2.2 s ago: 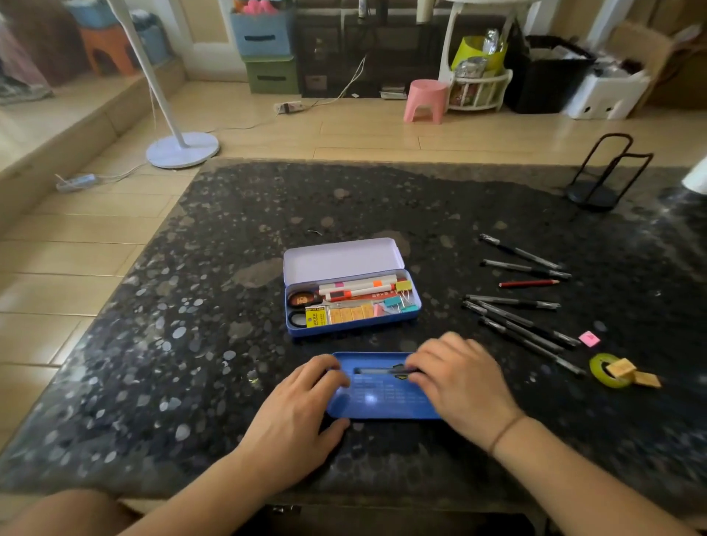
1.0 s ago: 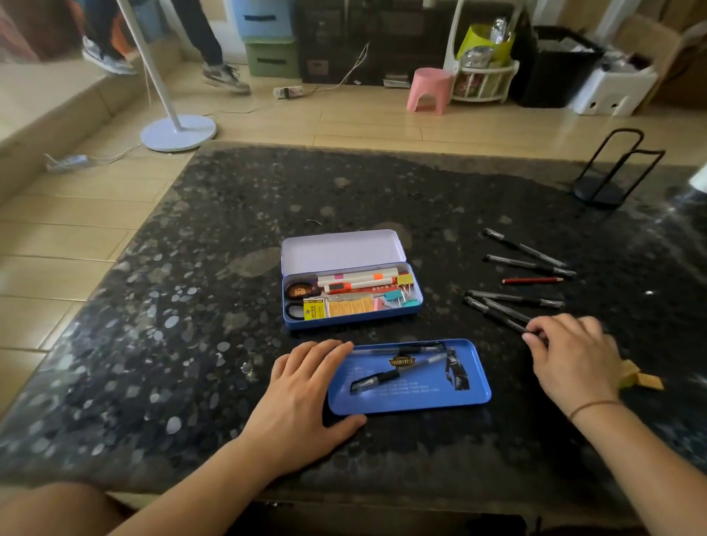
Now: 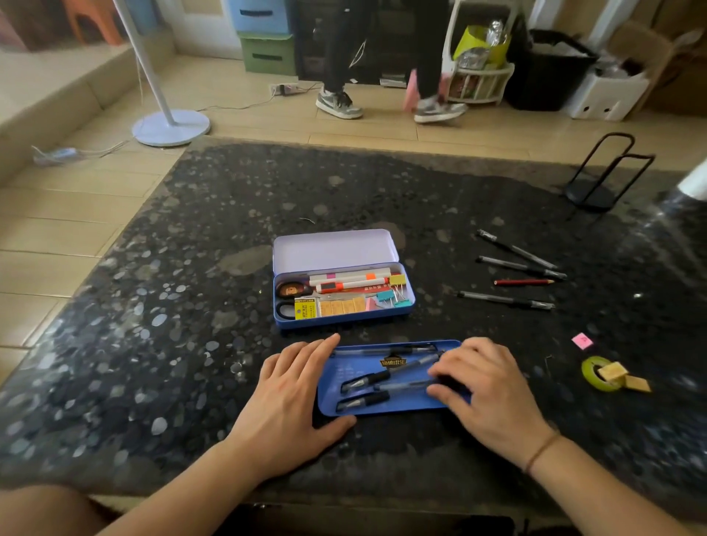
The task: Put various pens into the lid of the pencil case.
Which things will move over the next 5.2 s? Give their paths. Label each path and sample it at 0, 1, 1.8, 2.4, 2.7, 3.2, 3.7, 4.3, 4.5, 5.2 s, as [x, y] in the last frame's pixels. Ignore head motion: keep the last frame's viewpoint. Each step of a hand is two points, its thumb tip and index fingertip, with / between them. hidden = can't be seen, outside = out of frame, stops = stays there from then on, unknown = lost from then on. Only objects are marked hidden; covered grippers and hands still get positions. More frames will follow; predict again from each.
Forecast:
blue pencil case tray: [395, 378] [397, 377] [397, 375] [396, 394] [402, 395] [399, 396] [400, 396] [387, 404] [402, 396] [397, 397]
black gel pen: [433, 381] [409, 373] hidden hidden hidden hidden hidden hidden hidden hidden
black gel pen: [521, 267] [514, 265] [401, 366] hidden hidden hidden hidden hidden hidden hidden
black gel pen: [517, 250] [517, 250] [496, 248] [397, 390] [407, 380] [395, 380] [395, 379] [427, 369] [511, 313] [401, 370]
left hand: [358, 417]/[335, 330] [357, 417]/[339, 336] [359, 417]/[344, 341] [364, 441]/[352, 345] [353, 383]/[357, 361] [347, 377]/[351, 370] [347, 385]/[347, 378] [370, 355]/[374, 371] [348, 356]/[345, 337] [349, 361]/[354, 356]
right hand: [430, 385]/[430, 374] [517, 274]/[517, 257] [501, 255]/[513, 241] [415, 398]/[416, 381] [458, 372]/[456, 367] [430, 378]/[433, 371] [436, 382]/[437, 377] [395, 381]/[388, 360] [502, 318]/[484, 314] [414, 378]/[413, 368]

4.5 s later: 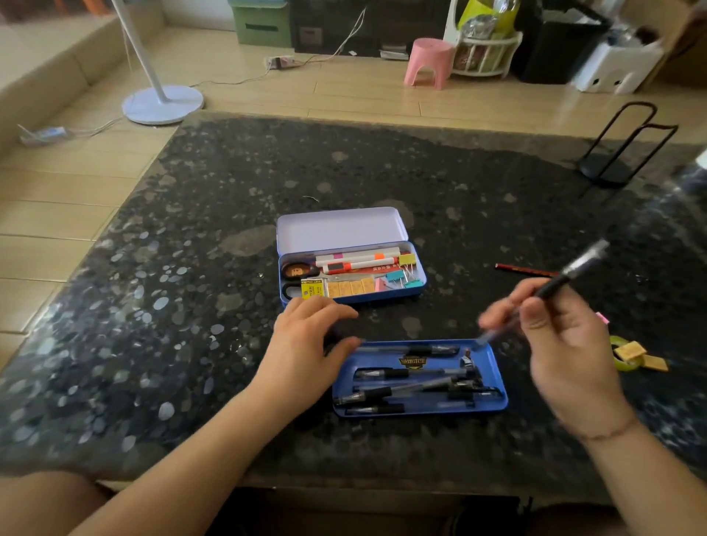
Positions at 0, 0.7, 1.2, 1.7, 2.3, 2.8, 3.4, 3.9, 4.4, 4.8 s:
blue pencil case tray: [419, 378] [412, 379] [404, 378] [408, 372] [414, 368] [415, 372] [401, 373] [407, 371] [409, 371] [400, 374]
black gel pen: [544, 291] [416, 352] [375, 349] [374, 344] [381, 345] [386, 347] hidden hidden hidden hidden
left hand: [360, 338]/[357, 319] [360, 343]/[365, 337] [352, 342]/[360, 333] [361, 349]/[361, 331] [345, 329]/[351, 320] [338, 333]/[354, 322] [366, 367]/[366, 352] [365, 369]/[366, 352] [341, 358]/[361, 344] [374, 329]/[378, 294]
right hand: [532, 296]/[509, 293] [428, 360]/[426, 350] [384, 356]/[391, 346] [417, 334]/[420, 334] [363, 364]/[359, 355] [443, 305]/[448, 293] [414, 344]/[422, 345] [446, 351]/[442, 349] [444, 358]/[445, 349] [446, 288]/[446, 268]

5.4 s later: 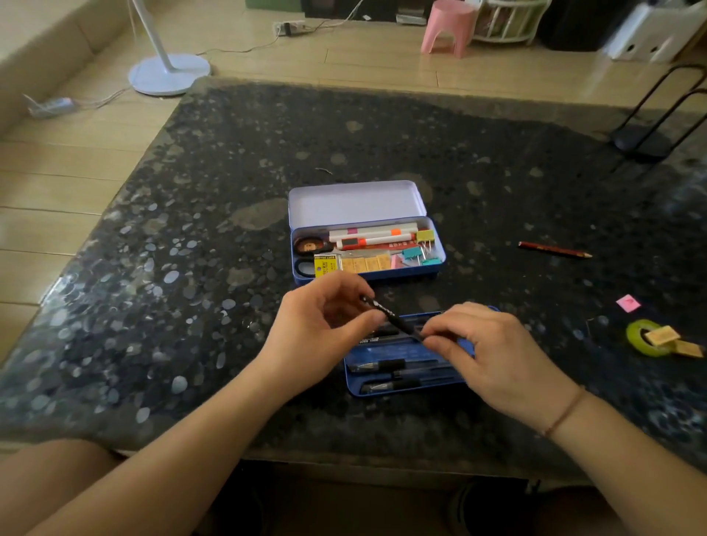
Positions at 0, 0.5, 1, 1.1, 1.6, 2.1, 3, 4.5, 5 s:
blue pencil case tray: [413, 358] [416, 350] [418, 350] [431, 353] [431, 353] [433, 347] [423, 368] [426, 347] [422, 348]
left hand: [380, 318]/[375, 297] [370, 356]/[369, 346] [372, 340]/[373, 330] [363, 311]/[367, 301] [403, 342]/[411, 315] [385, 359]/[390, 350] [396, 338]/[384, 242] [383, 377]/[385, 364] [377, 368]/[389, 362]
right hand: [426, 341]/[417, 336] [418, 345]/[415, 332] [427, 365]/[423, 360] [438, 347]/[432, 347] [467, 313]/[476, 268] [463, 341]/[458, 318] [389, 296]/[386, 247] [440, 370]/[429, 359] [444, 378]/[428, 353]

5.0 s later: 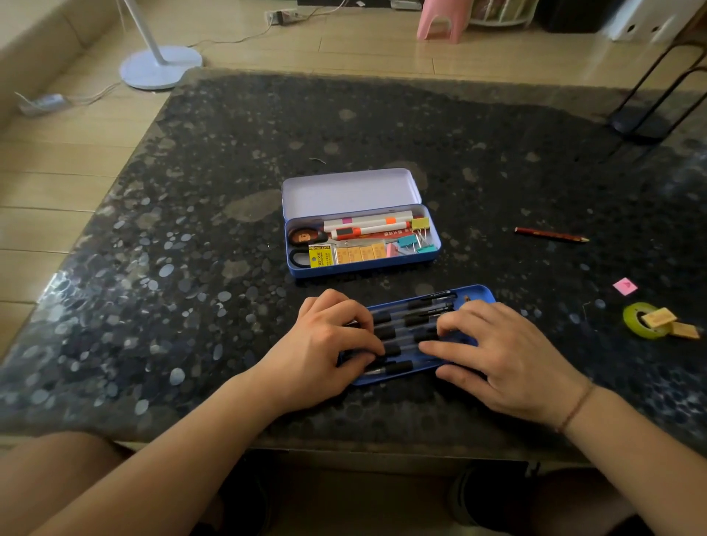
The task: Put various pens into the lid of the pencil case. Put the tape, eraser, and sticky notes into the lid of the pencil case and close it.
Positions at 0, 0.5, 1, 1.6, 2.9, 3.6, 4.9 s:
blue pencil case tray: [416, 335] [425, 327] [427, 326] [416, 334] [423, 328] [413, 322] [405, 326]
black gel pen: [407, 365] [407, 365] [379, 376] [447, 331] [410, 343] stops
short red pencil: [551, 234] [551, 234] [551, 234] [551, 234] [551, 234] [546, 232] [397, 354]
left hand: [373, 356]/[385, 350] [374, 354]/[380, 343] [376, 356]/[383, 349] [377, 336]/[390, 328] [388, 379]/[396, 340] [379, 370]/[377, 292] [387, 374]/[388, 293]
right hand: [439, 365]/[424, 340] [396, 361]/[398, 362] [390, 381]/[387, 365] [461, 301]/[474, 267] [506, 264]/[511, 250] [559, 232]/[563, 219] [484, 316]/[510, 272]

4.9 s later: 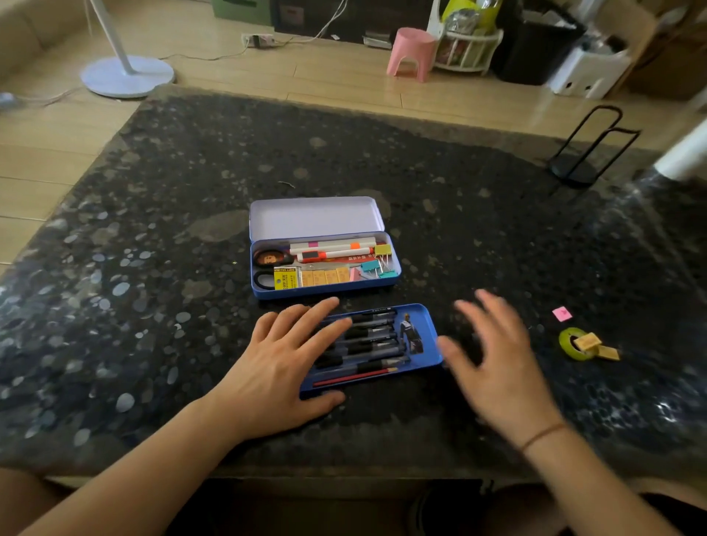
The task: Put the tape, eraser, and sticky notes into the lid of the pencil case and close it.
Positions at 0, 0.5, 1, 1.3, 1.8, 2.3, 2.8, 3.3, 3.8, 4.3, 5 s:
yellow-green tape roll: [576, 344] [579, 345] [427, 323] [414, 326] [414, 320] stops
tan eraser: [587, 341] [589, 343] [526, 337] [526, 337] [525, 342] [438, 332] [429, 348] [415, 343] stops
tan eraser: [608, 353] [608, 353] [608, 353] [608, 353] [608, 353] [608, 353] [608, 353] [608, 353] [607, 351] [432, 342] [435, 344]
left hand: [347, 396]/[350, 316] [412, 397]/[425, 358] [365, 396]/[378, 365] [384, 386]/[392, 319] [414, 374]/[418, 315] [423, 338]/[434, 315] [402, 363]/[406, 343] [381, 376]/[389, 347] [415, 394]/[422, 343] [419, 395]/[417, 342] [416, 397]/[416, 346]
right hand: [438, 339]/[462, 298] [562, 358]/[569, 331] [411, 337]/[407, 291] [415, 340]/[411, 304] [523, 352]/[504, 333] [445, 334]/[437, 315] [437, 356]/[430, 350] [418, 353]/[428, 353] [607, 373]/[598, 353] [426, 351]/[432, 347] [438, 330]/[438, 328]

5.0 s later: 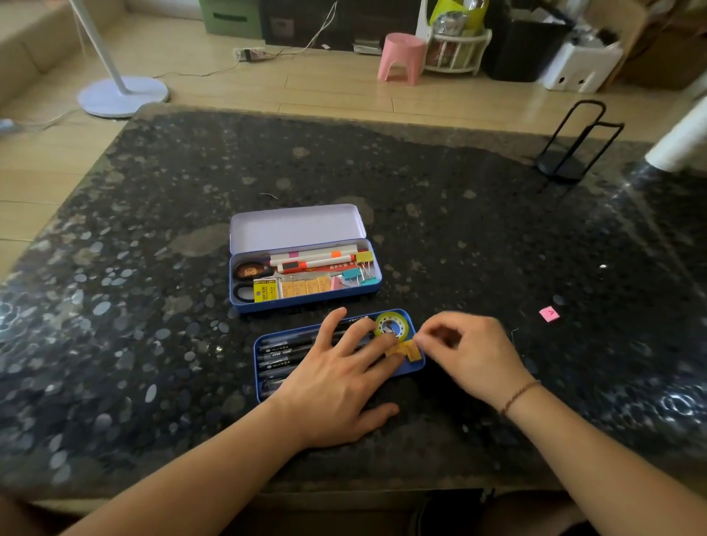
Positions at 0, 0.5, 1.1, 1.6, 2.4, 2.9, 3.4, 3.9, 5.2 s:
blue pencil case tray: [340, 354] [353, 352] [344, 354] [337, 344] [304, 265] [306, 267] [299, 268] [305, 268] [307, 269]
tan eraser: [398, 349] [356, 269] stops
small pink sticky note pad: [549, 314] [469, 330] [399, 366] [360, 279] stops
left hand: [396, 406]/[397, 352] [353, 393]/[342, 317] [344, 399]/[337, 319] [299, 398]/[287, 301] [269, 305]/[257, 227] [302, 299]/[284, 229] [221, 258]/[212, 222] [231, 280]/[229, 287] [237, 265]/[220, 284]
right hand: [418, 336]/[418, 334] [475, 339]/[462, 318] [407, 392]/[401, 358] [402, 363]/[407, 309] [363, 281]/[378, 243] [335, 264]/[349, 227] [351, 252]/[365, 217] [373, 252]/[373, 256] [362, 255]/[374, 254]

